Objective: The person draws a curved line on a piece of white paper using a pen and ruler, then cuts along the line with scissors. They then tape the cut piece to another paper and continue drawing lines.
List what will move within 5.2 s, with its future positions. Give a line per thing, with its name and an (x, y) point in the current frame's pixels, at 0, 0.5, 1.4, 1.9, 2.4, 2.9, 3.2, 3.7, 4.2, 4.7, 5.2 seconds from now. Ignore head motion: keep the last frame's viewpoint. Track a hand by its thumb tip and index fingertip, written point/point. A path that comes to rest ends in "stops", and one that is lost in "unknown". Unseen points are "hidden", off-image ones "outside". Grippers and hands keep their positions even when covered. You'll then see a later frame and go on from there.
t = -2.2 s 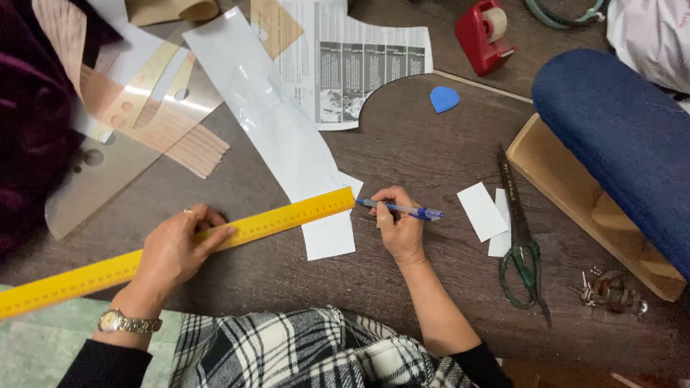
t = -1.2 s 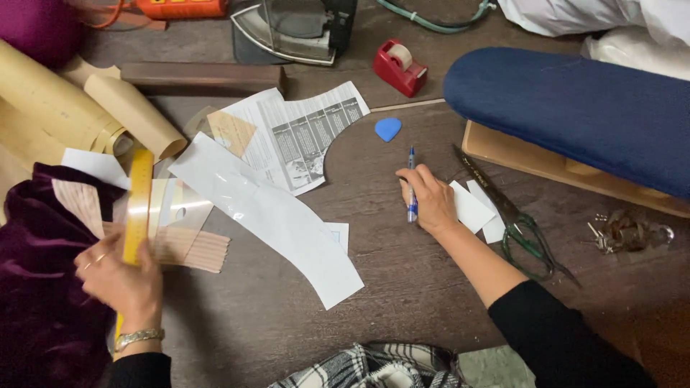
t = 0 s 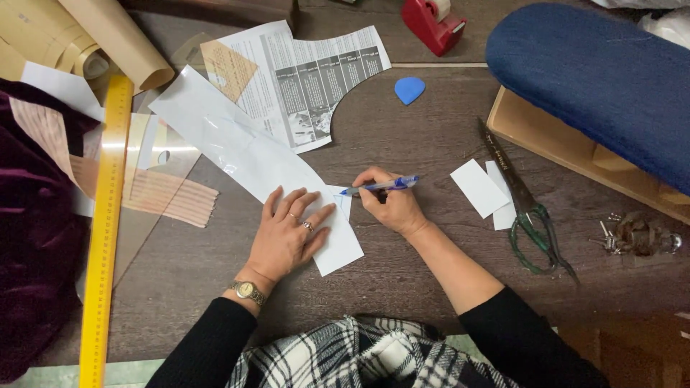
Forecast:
blue ballpoint pen: (379, 186) (384, 185) (431, 163) (428, 157) (420, 153) (423, 152) (429, 150) (436, 148) stops
long curved white paper pattern: (262, 167) (262, 167) (269, 188) (290, 201) (285, 211) stops
left hand: (328, 230)/(333, 208) (328, 229)/(333, 207) (286, 189)/(285, 163) (299, 182)/(289, 172) (329, 240)/(326, 209) stops
right hand: (361, 189)/(356, 184) (365, 194)/(360, 192) (422, 149)/(417, 142) (403, 151)/(412, 141) (410, 145)/(412, 140) (415, 144)/(415, 140) (425, 138)/(420, 135) (434, 135)/(428, 132) stops

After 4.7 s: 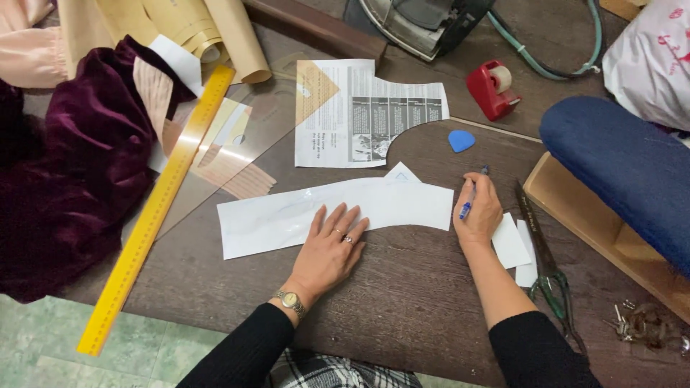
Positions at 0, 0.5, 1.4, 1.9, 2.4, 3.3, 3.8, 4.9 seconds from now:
blue ballpoint pen: (473, 194) (471, 193) (471, 192) (471, 191) (470, 191) (471, 191) (470, 189) (486, 174)
right hand: (472, 181)/(467, 180) (471, 182)/(467, 180) (469, 180)/(466, 179) (469, 179)/(466, 178) (468, 179)/(465, 178) (469, 179)/(466, 178) (469, 179)/(469, 175) (463, 180)/(480, 167)

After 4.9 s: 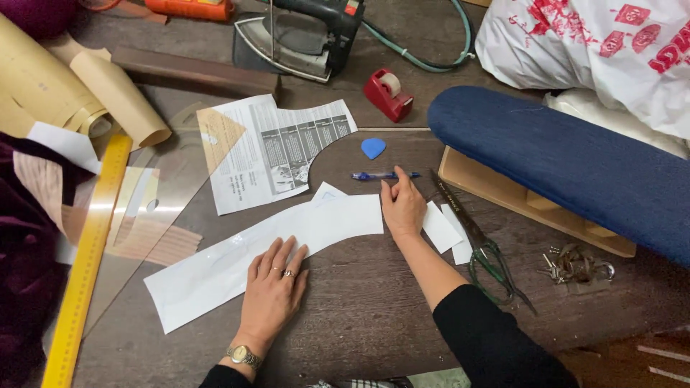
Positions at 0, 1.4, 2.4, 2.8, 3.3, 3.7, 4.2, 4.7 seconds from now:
long curved white paper pattern: (264, 246) (272, 247) (284, 260) (286, 246) (274, 245) (279, 241) (296, 202) (303, 248)
left hand: (306, 273)/(305, 247) (261, 261)/(248, 236) (271, 259)/(265, 250) (269, 257)/(267, 242) (260, 249)/(259, 235) (259, 243)/(255, 229) (276, 227)/(270, 221) (295, 241)/(289, 240)
right hand: (386, 184)/(397, 168) (386, 224)/(385, 217) (385, 224)/(389, 213) (359, 225)/(348, 217) (346, 266)/(344, 249) (382, 213)/(381, 212) (327, 231)/(322, 211) (345, 229)/(344, 223)

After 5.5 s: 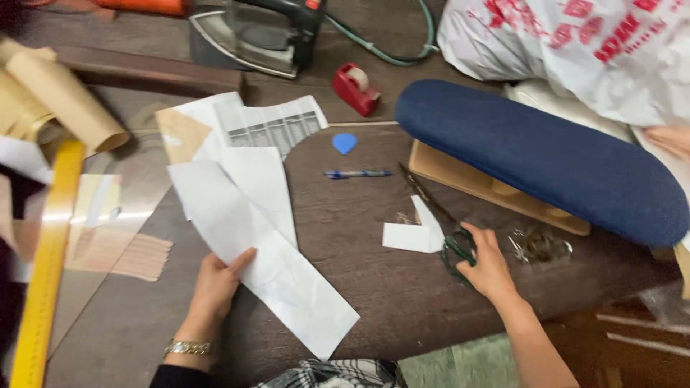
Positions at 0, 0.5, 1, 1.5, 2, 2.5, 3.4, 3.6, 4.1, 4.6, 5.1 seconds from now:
long curved white paper pattern: (262, 253) (264, 251) (230, 227) (240, 243) (243, 247) (238, 246) (234, 246) (237, 243) (233, 243) stops
green-handled scissors: (450, 227) (406, 248) (355, 270) (359, 271) (351, 275) (346, 272) (343, 269) stops
left hand: (253, 250)/(251, 246) (250, 248)/(243, 228) (228, 233)/(219, 216) (220, 235)/(210, 216) (229, 237)/(205, 217) (223, 238)/(198, 218) (219, 238)/(198, 218) stops
right hand: (461, 261)/(461, 224) (400, 266)/(403, 260) (364, 281)/(347, 261) (385, 289)/(365, 264) (370, 298)/(359, 262) (369, 299)/(355, 262) stops

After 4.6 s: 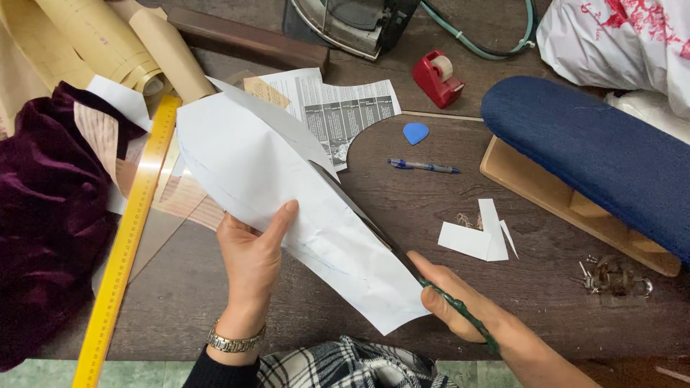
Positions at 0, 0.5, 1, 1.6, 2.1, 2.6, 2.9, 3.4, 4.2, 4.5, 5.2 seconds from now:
long curved white paper pattern: (303, 213) (304, 213) (302, 213) (304, 218) (306, 218) (308, 219) (308, 220) (308, 220) (309, 221) (309, 221) (318, 226)
left hand: (294, 204)/(274, 183) (293, 206)/(274, 185) (293, 206)/(275, 186) (296, 209)/(274, 185) (295, 211)/(275, 188) (298, 212)/(277, 187) (298, 211)/(275, 185) (297, 212)/(276, 187) (300, 212)/(279, 189) (300, 213)/(279, 189) (305, 217)/(288, 190)
right hand: (429, 292)/(410, 251) (428, 293)/(409, 253) (427, 292)/(411, 253) (426, 293)/(413, 254) (421, 291)/(413, 255) (416, 288)/(413, 255) (412, 289)/(407, 253) (411, 289)/(407, 255) (410, 289)/(405, 253) (409, 290)/(400, 253) (424, 288)/(410, 256)

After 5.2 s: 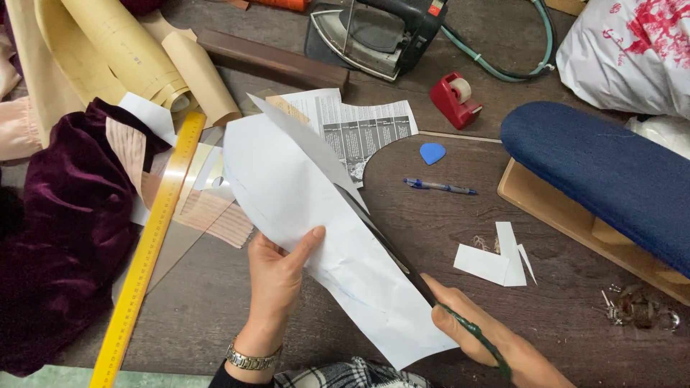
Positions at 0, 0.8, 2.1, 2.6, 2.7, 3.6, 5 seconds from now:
long curved white paper pattern: (332, 239) (341, 238) (335, 242) (334, 245) (334, 246) (336, 248) (338, 271)
green-handled scissors: (418, 280) (411, 270) (406, 270) (406, 272) (406, 272) (403, 267) (534, 276)
left hand: (320, 230)/(304, 203) (318, 221)/(291, 180) (307, 224)/(281, 193) (307, 224)/(281, 193) (308, 225)/(282, 194) (313, 228)/(289, 197) (369, 256)/(382, 234)
right hand: (437, 306)/(422, 272) (432, 295)/(416, 264) (417, 298)/(401, 261) (411, 293)/(380, 258) (411, 292)/(383, 257) (406, 291)/(405, 257) (534, 301)/(545, 273)

